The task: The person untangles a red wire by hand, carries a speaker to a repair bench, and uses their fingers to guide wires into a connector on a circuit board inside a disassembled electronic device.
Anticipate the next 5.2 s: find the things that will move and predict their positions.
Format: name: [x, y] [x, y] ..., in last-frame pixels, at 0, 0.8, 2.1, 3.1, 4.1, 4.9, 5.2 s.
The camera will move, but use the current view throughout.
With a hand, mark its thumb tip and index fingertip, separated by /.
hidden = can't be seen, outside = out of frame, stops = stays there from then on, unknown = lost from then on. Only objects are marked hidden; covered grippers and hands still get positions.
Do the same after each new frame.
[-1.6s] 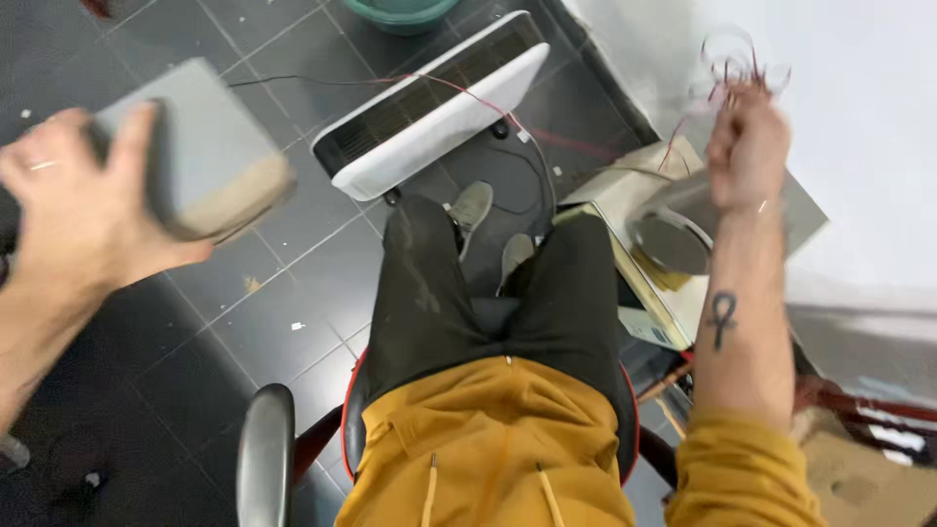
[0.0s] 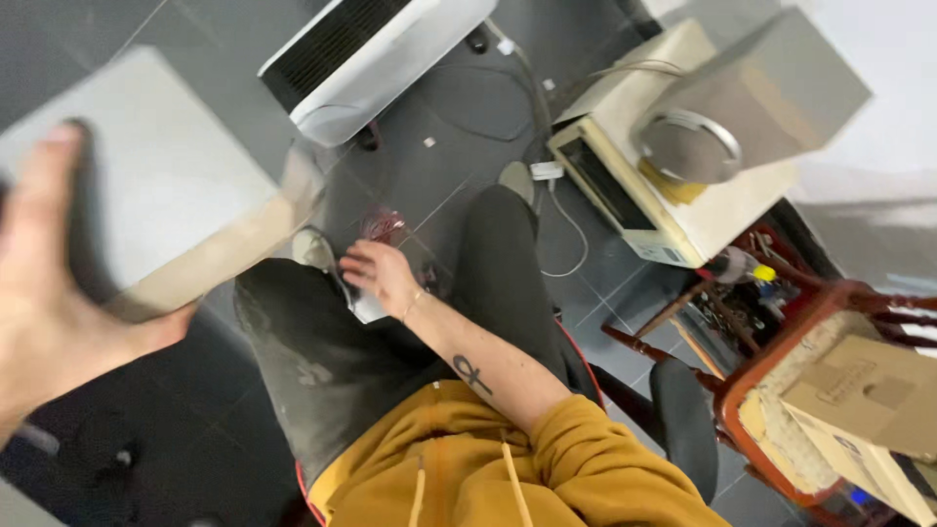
small gray box speaker: hidden [203, 225] [224, 234] stops
tangled red wire: [381, 230] [433, 215] [413, 200] [334, 184] [331, 180] [372, 160] [375, 163]
right hand: [359, 244]/[355, 242] [417, 243]/[428, 226] [400, 223]/[415, 226] [390, 232]/[384, 222] [408, 189]/[417, 206] [438, 154]/[425, 164] [423, 155]/[415, 169]

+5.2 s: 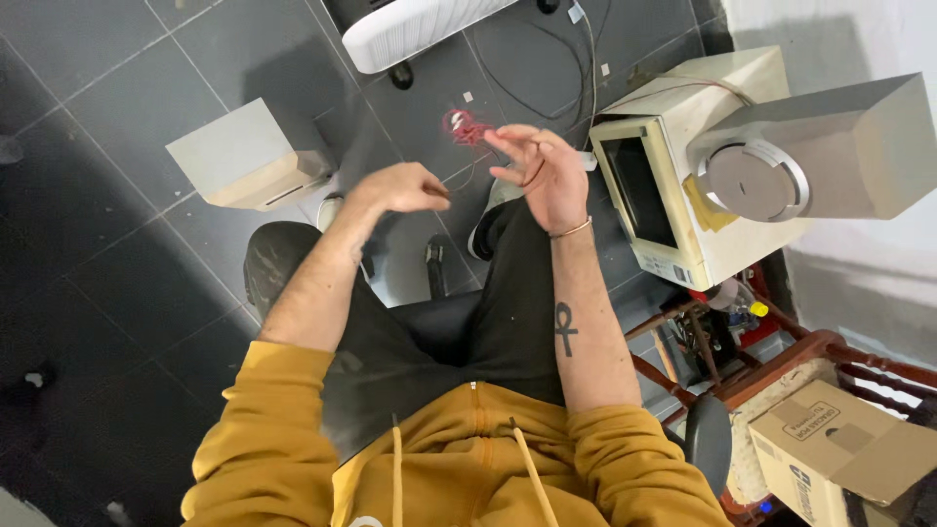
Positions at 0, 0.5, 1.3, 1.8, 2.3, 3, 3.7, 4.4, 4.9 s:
tangled red wire: [466, 129] [444, 120] [465, 149] [466, 158] [464, 134] [471, 124] [474, 123] [478, 128] [488, 135]
left hand: [454, 198]/[446, 194] [442, 139]/[454, 134] [433, 147]/[425, 80] [435, 195]/[440, 166] [443, 122]/[416, 155] [448, 131]/[453, 140] [458, 166]/[466, 142] [467, 180]/[463, 170] [475, 172]/[473, 161]
right hand: [542, 140]/[528, 153] [545, 142]/[534, 133] [481, 170]/[466, 150] [473, 174]/[464, 148] [474, 156]/[477, 151] [500, 136]/[501, 128] [504, 133]/[502, 139] [508, 130]/[508, 131] [482, 147]/[481, 148]

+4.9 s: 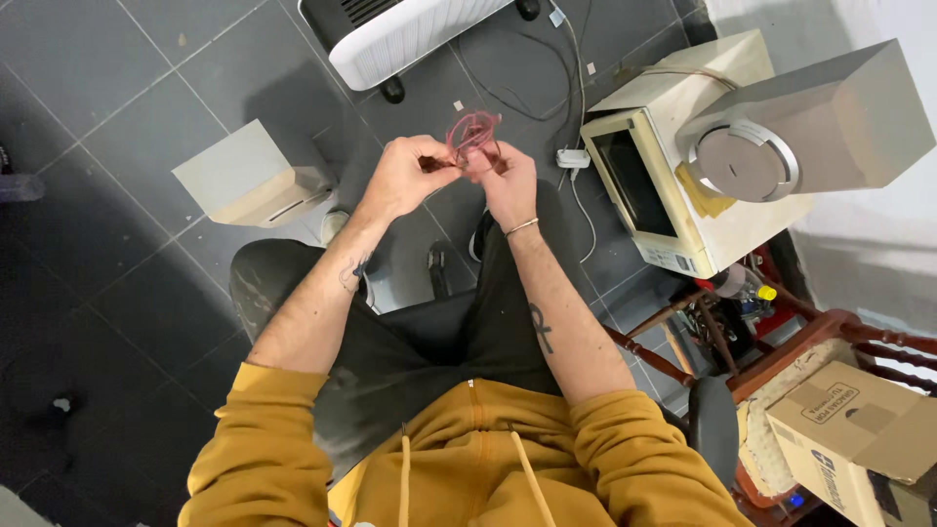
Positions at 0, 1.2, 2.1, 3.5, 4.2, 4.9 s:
tangled red wire: [471, 138] [456, 144] [458, 158] [474, 153] [457, 150] [446, 129]
left hand: [461, 174]/[458, 163] [437, 141]/[454, 132] [410, 114]/[430, 93] [440, 138]/[406, 170] [453, 157]/[445, 155] [444, 141]/[446, 149]
right hand: [467, 150]/[467, 151] [481, 146]/[472, 136] [458, 167]/[467, 166] [487, 138]/[508, 123] [485, 139]/[482, 135] [472, 147]/[477, 142]

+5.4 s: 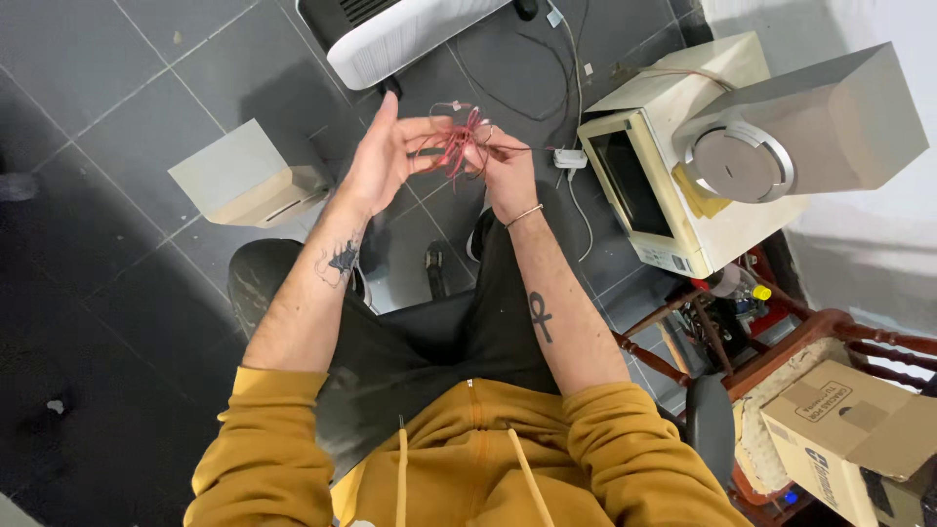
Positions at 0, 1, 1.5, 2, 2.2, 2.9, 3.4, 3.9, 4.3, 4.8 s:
tangled red wire: [460, 142] [449, 180] [428, 134] [446, 151] [445, 151] [444, 143] [454, 140] [459, 148] [461, 153] [453, 148]
left hand: [406, 106]/[453, 125] [451, 189]/[449, 179] [429, 139]/[430, 143] [454, 175]/[464, 150] [453, 168]/[463, 145] [451, 157]/[450, 124] [444, 146]/[447, 131] [441, 160]/[446, 115] [407, 138]/[425, 126] [460, 173]/[444, 157]
right hand: [458, 147]/[465, 143] [519, 173]/[534, 193] [710, 145]/[685, 171] [473, 153]/[468, 127] [461, 160]/[463, 150] [460, 143]/[455, 146] [467, 140]/[460, 126] [443, 153]/[458, 131] [492, 144]/[482, 143] [481, 131]/[466, 131]

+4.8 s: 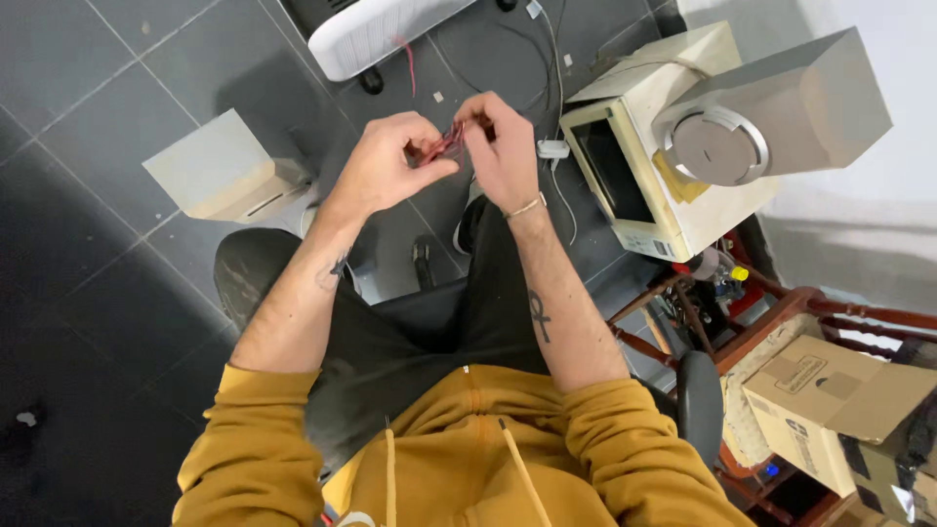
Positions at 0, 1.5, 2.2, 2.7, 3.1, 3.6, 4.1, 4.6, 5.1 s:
tangled red wire: [445, 142] [524, 113] [481, 122] [470, 129] [462, 118] [459, 123] [453, 120] [465, 132] [470, 136]
left hand: [452, 167]/[436, 150] [459, 141]/[470, 107] [448, 108]/[413, 142] [469, 146]/[463, 129] [455, 128]/[458, 144] [465, 138]/[466, 142] [456, 141]/[458, 127] [460, 132]/[473, 144] [460, 132]/[462, 128]
right hand: [471, 125]/[458, 125] [532, 123]/[539, 86] [508, 128]/[525, 117] [511, 117]/[505, 118] [474, 161]/[476, 163] [476, 153]/[490, 142] [480, 154]/[498, 142] [468, 141]/[489, 137] [468, 147]/[491, 126]

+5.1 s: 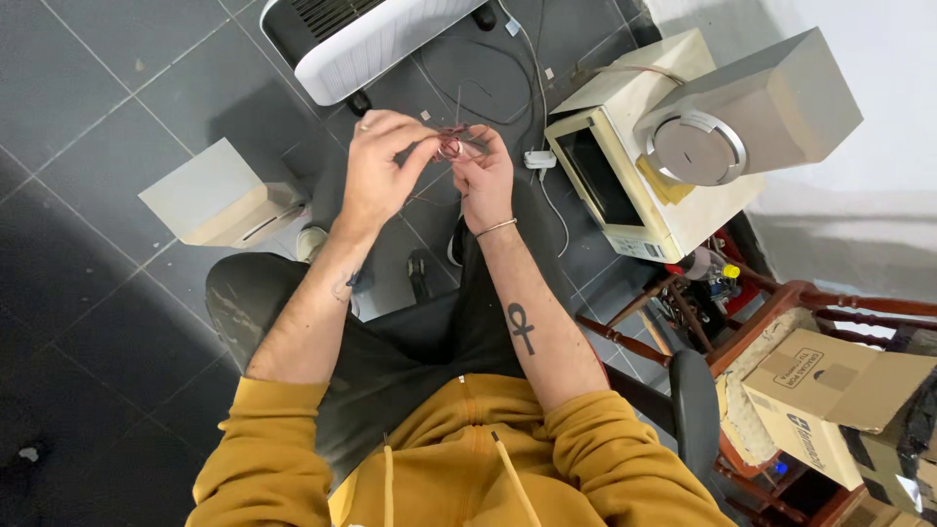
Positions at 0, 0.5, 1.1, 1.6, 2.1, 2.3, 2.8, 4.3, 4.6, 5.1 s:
tangled red wire: [451, 145] [435, 140] [426, 158] [427, 154] [415, 137] [405, 142] [426, 134] [419, 138] [421, 140] [425, 124]
left hand: [439, 142]/[441, 137] [428, 139]/[433, 142] [386, 132]/[391, 135] [383, 121]/[376, 139] [365, 114]/[364, 132] [367, 117]/[375, 143] [415, 128]/[435, 142] [412, 126]/[432, 133] [418, 132]/[439, 142] [424, 135]/[445, 137]
right hand: [451, 156]/[472, 134] [446, 152]/[449, 166] [481, 216]/[491, 213] [577, 205]/[579, 221] [740, 193]/[716, 223] [711, 177]/[688, 198] [479, 177]/[490, 150] [453, 152]/[449, 142] [453, 151]/[447, 140] [434, 149]/[422, 156]

